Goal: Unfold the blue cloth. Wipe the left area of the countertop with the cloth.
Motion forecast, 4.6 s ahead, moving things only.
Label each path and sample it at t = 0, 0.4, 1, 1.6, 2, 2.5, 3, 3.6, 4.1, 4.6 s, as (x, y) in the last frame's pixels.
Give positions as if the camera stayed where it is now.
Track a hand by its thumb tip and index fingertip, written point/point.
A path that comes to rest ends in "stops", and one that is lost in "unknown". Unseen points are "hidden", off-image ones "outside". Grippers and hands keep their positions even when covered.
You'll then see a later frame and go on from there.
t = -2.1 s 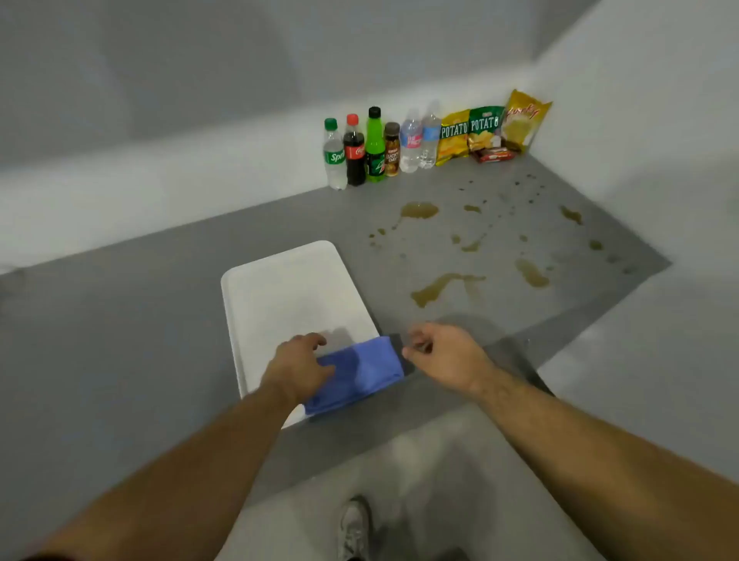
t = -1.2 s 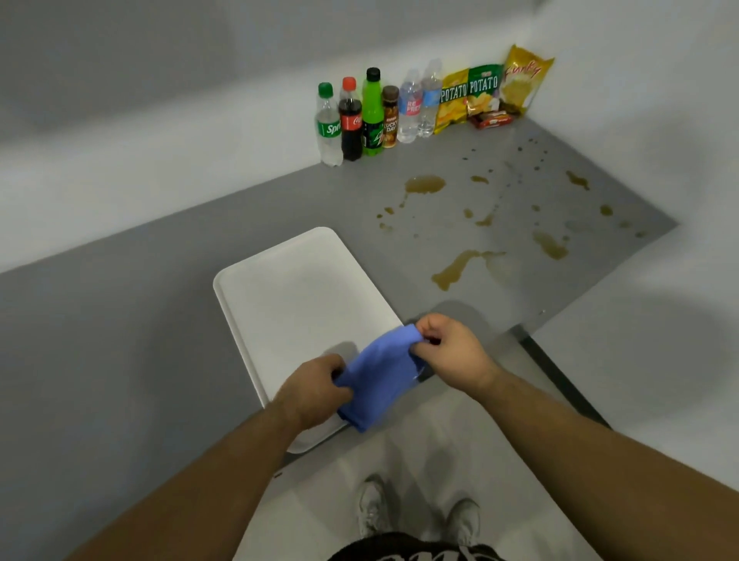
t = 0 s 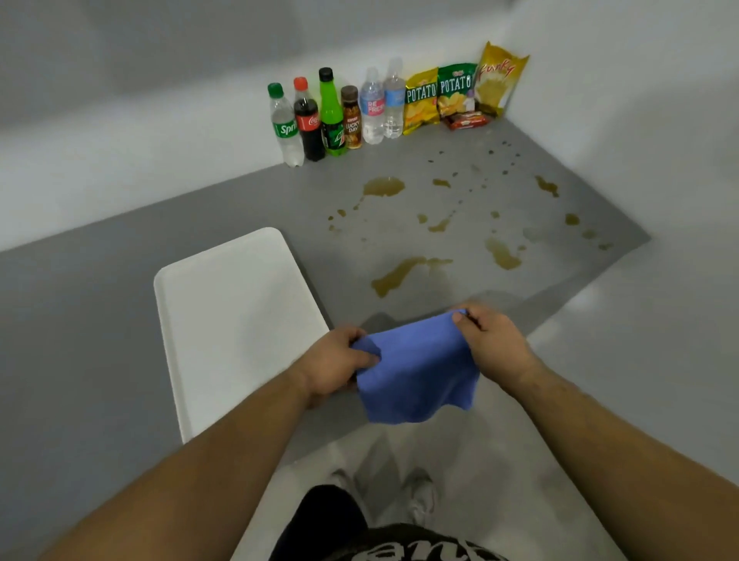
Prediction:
blue cloth: (417, 369) (402, 336) (397, 331) (399, 318) (411, 317) (396, 321) (382, 306) (388, 290) (367, 294) (372, 287)
left hand: (377, 363)/(377, 353) (357, 320)/(356, 316) (324, 318)/(308, 294) (325, 316)/(305, 291) (320, 293)/(303, 266) (317, 282)/(306, 259) (315, 282)/(304, 262) (309, 281)/(305, 262) (307, 277)/(304, 257) (294, 259)/(300, 249)
right hand: (457, 315)/(448, 316) (435, 297)/(430, 279) (361, 332)/(386, 304) (355, 311)/(384, 282) (370, 318)/(394, 282) (355, 325)/(375, 288) (345, 307)/(364, 273) (357, 282)/(375, 257) (333, 297)/(333, 271) (339, 285)/(344, 261)

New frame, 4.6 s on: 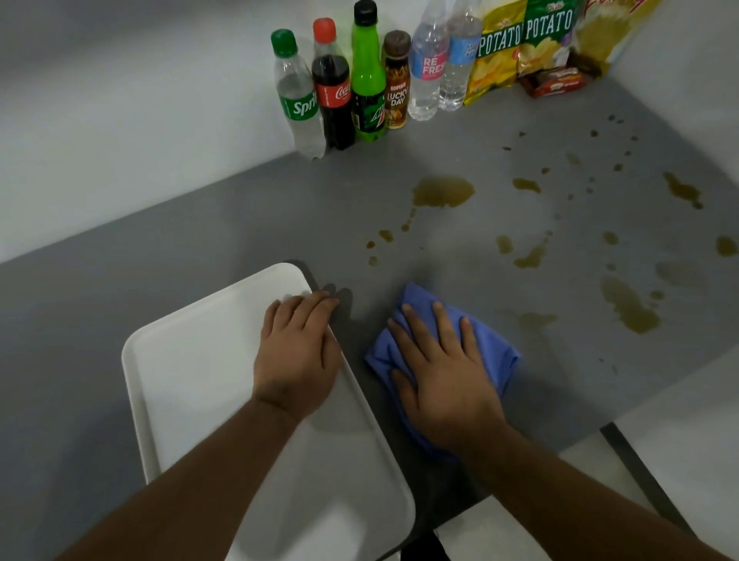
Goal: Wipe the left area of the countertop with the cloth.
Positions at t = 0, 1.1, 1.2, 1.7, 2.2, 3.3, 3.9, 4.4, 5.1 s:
blue cloth: (442, 365) (421, 304) (418, 317) (412, 295) (404, 260) (397, 219) (413, 228) (412, 219) (446, 216)
left hand: (326, 328)/(330, 301) (317, 291)/(322, 268) (311, 277)/(312, 254) (304, 249)/(298, 214) (301, 251)/(299, 215) (318, 221)/(321, 194) (320, 219)/(322, 192) (321, 220)/(323, 191) (366, 211)/(358, 191)
right hand: (393, 364)/(395, 318) (378, 300)/(389, 261) (373, 315)/(381, 274) (367, 293)/(380, 255) (365, 253)/(376, 215) (361, 209)/(372, 177) (379, 222)/(387, 189) (378, 214)/(385, 180) (414, 202)/(423, 173)

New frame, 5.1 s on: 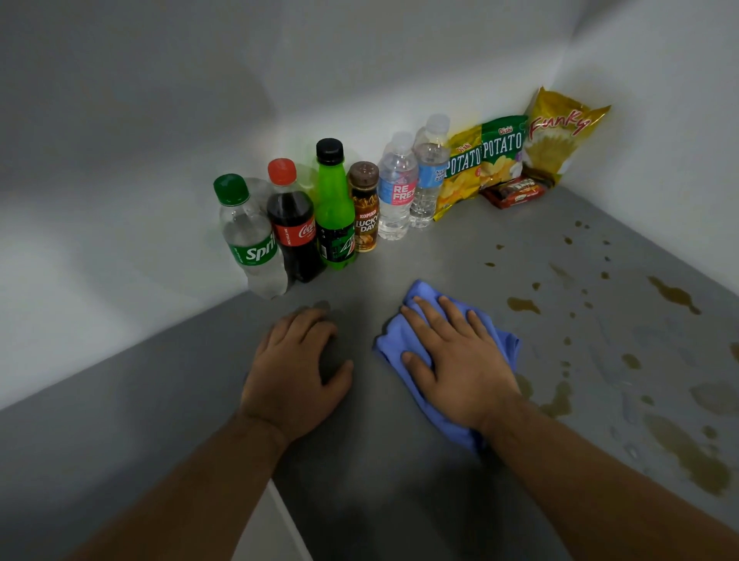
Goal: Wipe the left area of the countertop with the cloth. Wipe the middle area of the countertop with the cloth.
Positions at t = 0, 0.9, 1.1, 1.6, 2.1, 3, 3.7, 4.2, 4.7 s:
blue cloth: (448, 360) (440, 332) (458, 312) (444, 308) (438, 315) (358, 389) (457, 481) (509, 498) (564, 512)
left hand: (348, 366)/(333, 334) (349, 364)/(333, 324) (349, 362)/(333, 324) (350, 363)/(333, 325) (349, 364)/(333, 323) (262, 350)/(265, 332) (300, 367)/(296, 340) (409, 436)/(410, 409) (425, 448)/(418, 413)
right hand: (408, 349)/(409, 305) (400, 329)/(400, 287) (418, 303)/(426, 265) (400, 309)/(408, 265) (398, 317)/(402, 272) (312, 407)/(296, 359) (414, 483)/(412, 421) (461, 488)/(465, 424) (511, 488)/(518, 427)

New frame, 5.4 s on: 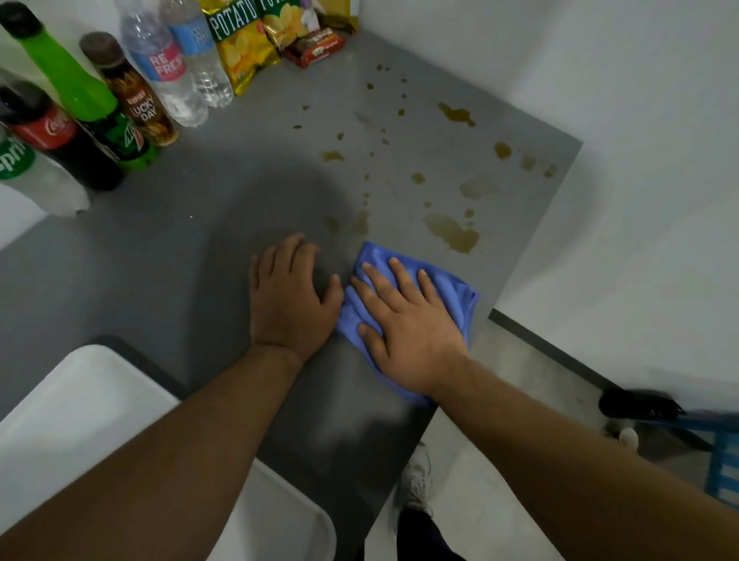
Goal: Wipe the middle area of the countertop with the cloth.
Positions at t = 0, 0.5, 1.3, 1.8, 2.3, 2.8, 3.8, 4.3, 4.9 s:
blue cloth: (406, 318) (430, 303) (461, 282) (459, 265) (434, 288) (411, 266) (388, 236) (362, 228) (395, 224)
left hand: (331, 281)/(312, 257) (342, 283)/(320, 261) (345, 283)/(323, 261) (345, 281)/(324, 260) (300, 247)/(282, 230) (295, 250)/(284, 229) (278, 245)/(276, 226) (289, 234)/(275, 227) (305, 244)/(277, 225)
right hand: (363, 322)/(361, 279) (383, 306)/(381, 262) (420, 299)/(419, 245) (414, 279)/(421, 222) (381, 302)/(388, 248) (365, 275)/(375, 227) (349, 236)/(351, 198) (322, 238)/(312, 206) (359, 243)/(346, 205)

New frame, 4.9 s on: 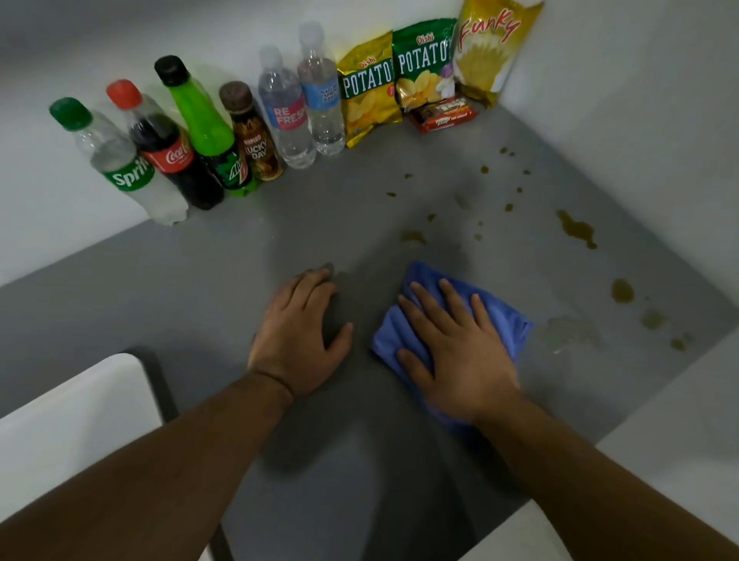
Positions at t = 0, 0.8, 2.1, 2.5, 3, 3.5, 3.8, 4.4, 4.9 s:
blue cloth: (451, 340) (415, 332) (427, 236) (436, 246) (436, 228) (426, 204) (396, 201) (437, 245) (463, 280)
left hand: (349, 325)/(331, 294) (314, 249)/(309, 230) (317, 248)/(313, 233) (333, 221)/(325, 209) (332, 228)/(326, 208) (332, 230)/(327, 209) (330, 230)/(326, 209) (335, 230)/(329, 207) (336, 233)/(329, 209)
right hand: (403, 347)/(406, 297) (364, 335)/(368, 289) (390, 224)/(398, 191) (403, 244)/(403, 210) (403, 220)/(407, 190) (391, 202)/(396, 171) (355, 196)/(360, 164) (402, 242)/(406, 208) (424, 273)/(430, 235)

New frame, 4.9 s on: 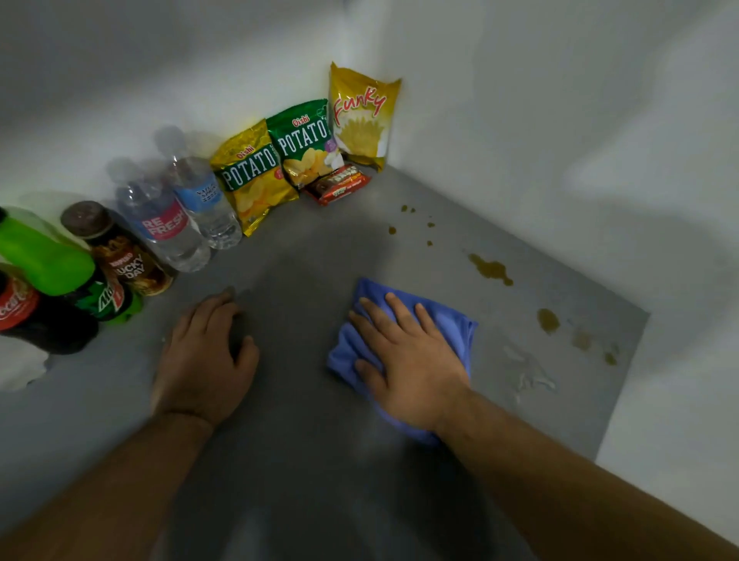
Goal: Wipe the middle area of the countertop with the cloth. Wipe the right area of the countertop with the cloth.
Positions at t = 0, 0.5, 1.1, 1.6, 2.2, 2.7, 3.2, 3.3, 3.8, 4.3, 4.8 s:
blue cloth: (403, 355) (465, 387) (529, 431) (537, 435) (584, 422) (593, 391) (604, 363) (602, 348) (567, 353) (516, 350) (505, 345)
left hand: (251, 341)/(237, 313) (372, 371)/(371, 348) (406, 386)/(403, 361) (408, 386)/(401, 362) (426, 387)/(419, 354) (484, 357)/(474, 329) (486, 360)/(470, 325) (490, 365)/(467, 325) (459, 341)/(440, 308) (447, 341)/(434, 315) (563, 360)/(522, 312)
right hand: (360, 360)/(356, 313) (425, 386)/(422, 338) (488, 428)/(473, 374) (490, 429)/(478, 376) (551, 416)/(535, 366) (564, 397)/(546, 350) (567, 383)/(546, 330) (562, 362)/(552, 306) (526, 354)/(515, 307) (467, 341)/(456, 299) (575, 289)/(560, 276)

